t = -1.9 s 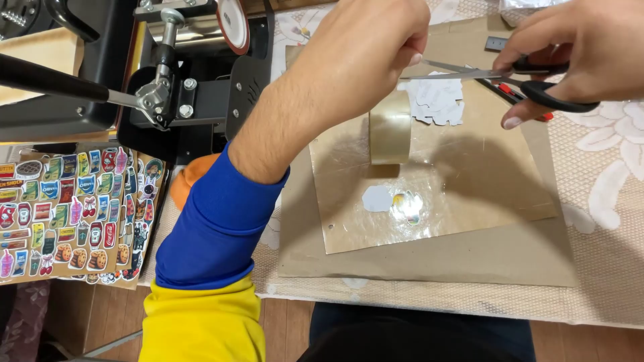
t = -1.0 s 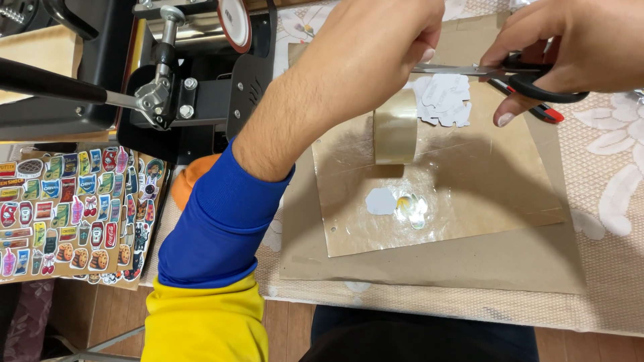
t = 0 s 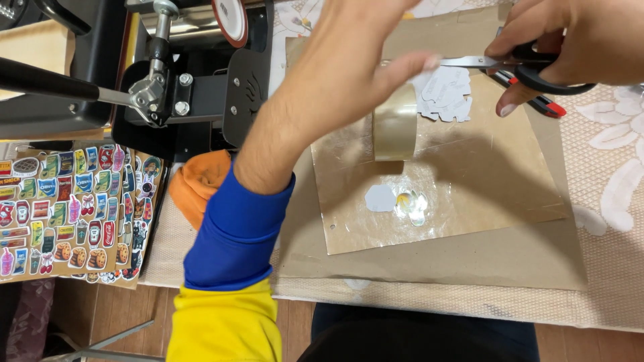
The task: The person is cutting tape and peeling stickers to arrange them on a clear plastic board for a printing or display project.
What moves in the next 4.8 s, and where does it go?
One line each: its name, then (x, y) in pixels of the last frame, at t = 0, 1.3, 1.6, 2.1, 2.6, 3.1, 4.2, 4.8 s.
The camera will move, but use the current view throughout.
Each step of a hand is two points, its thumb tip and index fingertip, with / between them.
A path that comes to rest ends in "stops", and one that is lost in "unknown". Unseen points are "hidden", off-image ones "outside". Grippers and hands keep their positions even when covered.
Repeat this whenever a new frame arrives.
black-handled scissors: (513, 66) (501, 68) (499, 69) (499, 69) (490, 68) (488, 66) (488, 63) (533, 55)
small strip of clear tape: hidden hidden hidden (420, 61) (375, 67) (260, 163) (244, 155) (244, 155)
left hand: (433, 59)/(422, 7) (405, 60)/(400, 48) (409, 61)/(402, 50) (408, 59)/(399, 50) (365, 67)/(336, 26) (263, 166)/(185, 131) (403, 94)/(376, 33) (393, 80)/(388, 9)
right hand: (504, 109)/(491, 62) (493, 115)/(482, 71) (496, 116)/(482, 68) (497, 111)/(482, 66) (492, 110)/(478, 73) (495, 107)/(473, 54) (489, 99)/(483, 67) (513, 107)/(524, 58)

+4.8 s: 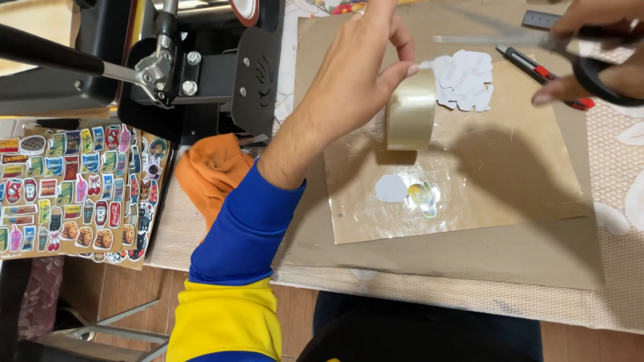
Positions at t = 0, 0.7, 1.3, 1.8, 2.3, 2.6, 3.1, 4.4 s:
black-handled scissors: (563, 45) (510, 73) (513, 70) (509, 67) (540, 58) (522, 83) (506, 82) (493, 78)
small strip of clear tape: hidden (427, 64) (432, 43) hidden hidden hidden hidden (246, 142)
left hand: (413, 67)/outside (412, 62)/(406, 53) (414, 50)/(408, 32) (412, 72)/outside (419, 70)/outside (423, 67)/(415, 4) (419, 65)/(414, 59) (244, 138)/(140, 122)
right hand: (537, 101)/(553, 48) (502, 121)/(496, 80) (506, 114)/(498, 71) (498, 105)/(501, 68) (524, 104)/(536, 51) (512, 131)/(511, 83) (496, 126)/(493, 87) (499, 125)/(484, 70)

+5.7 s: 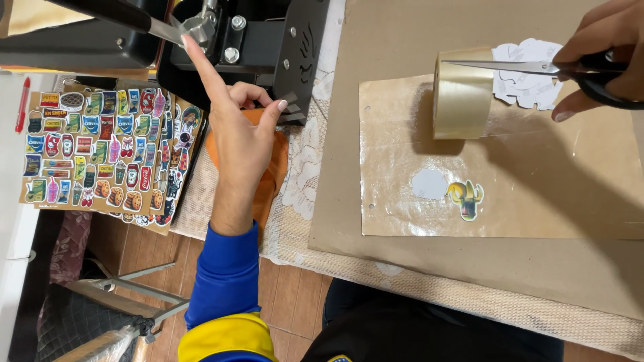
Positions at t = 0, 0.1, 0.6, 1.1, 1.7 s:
black-handled scissors: (569, 70) (570, 71) (573, 70) (576, 57) outside
roll of clear tape: (463, 96) (463, 96) (467, 95) (472, 97) (480, 95)
left hand: (279, 101)/(186, 46) (279, 100)/(184, 46) (312, 103)/(189, 82) (483, 64)/outside (481, 57)/outside
right hand: (561, 119)/(555, 69) (561, 121)/(555, 71) (563, 114)/(560, 65) (564, 86)/(571, 52) (586, 55)/(626, 39)

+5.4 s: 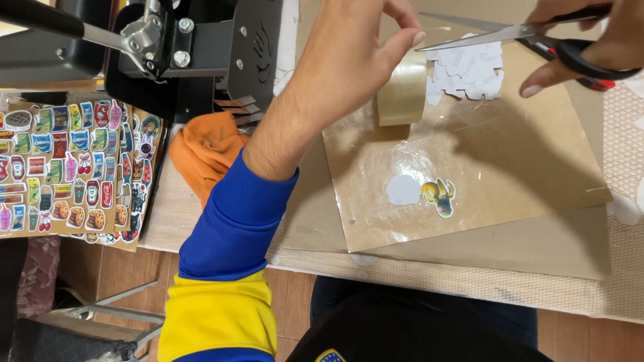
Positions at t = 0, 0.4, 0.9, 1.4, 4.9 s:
black-handled scissors: (543, 35) (510, 40) (513, 40) (509, 41) (497, 8)
small strip of clear tape: hidden (432, 31) (428, 33) (372, 29) (214, 91)
left hand: (417, 31)/(407, 35) (414, 30)/(405, 34) (417, 28)/(407, 33) (334, 36)/(316, 41) (399, 36)/(393, 21)
right hand: (526, 88)/(527, 38) (502, 89)/(496, 45) (504, 87)/(499, 45) (495, 85)/(497, 51) (504, 13)/(497, 5)

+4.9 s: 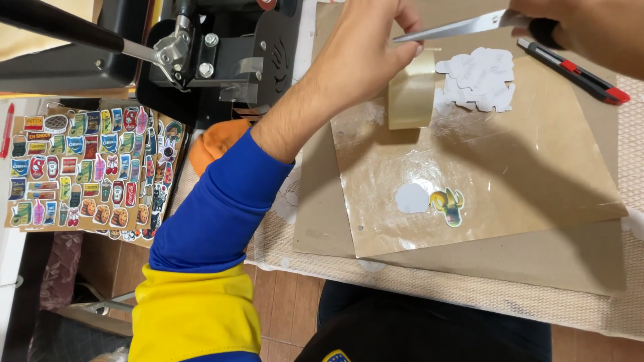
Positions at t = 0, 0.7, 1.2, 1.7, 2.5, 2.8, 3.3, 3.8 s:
black-handled scissors: (513, 20) (503, 47) (507, 45) (508, 48) (511, 48) (511, 46) (510, 36) hidden
small strip of clear tape: hidden (432, 45) (427, 42) (359, 22) (264, 51) (264, 51) (254, 46) (254, 46)
left hand: (415, 46)/(409, 32) (420, 39)/(410, 36) (419, 37)/(411, 37) (356, 23)/(332, 4) (267, 47)/(244, 21) (266, 48)/(243, 31) (429, 62)/(423, 27) (410, 46)/(407, 44)
right hand: (520, 25)/(513, 18) (497, 92)/(498, 60) (505, 92)/(507, 60) (506, 92)/(506, 56) (509, 91)/(509, 58) (509, 90)/(513, 57) (504, 75)/(513, 44) unknown

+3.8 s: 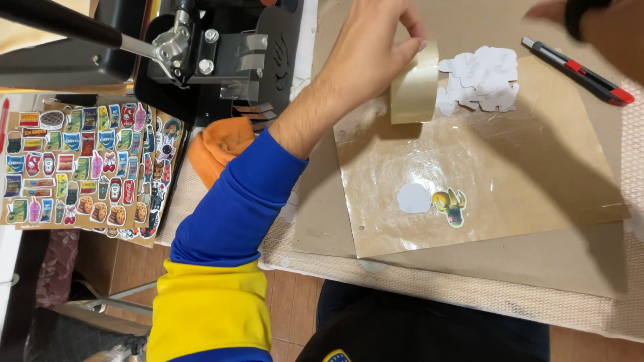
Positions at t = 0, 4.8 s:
roll of clear tape: (415, 85) (400, 102)
left hand: (414, 43)/(411, 41) (269, 19)/outside

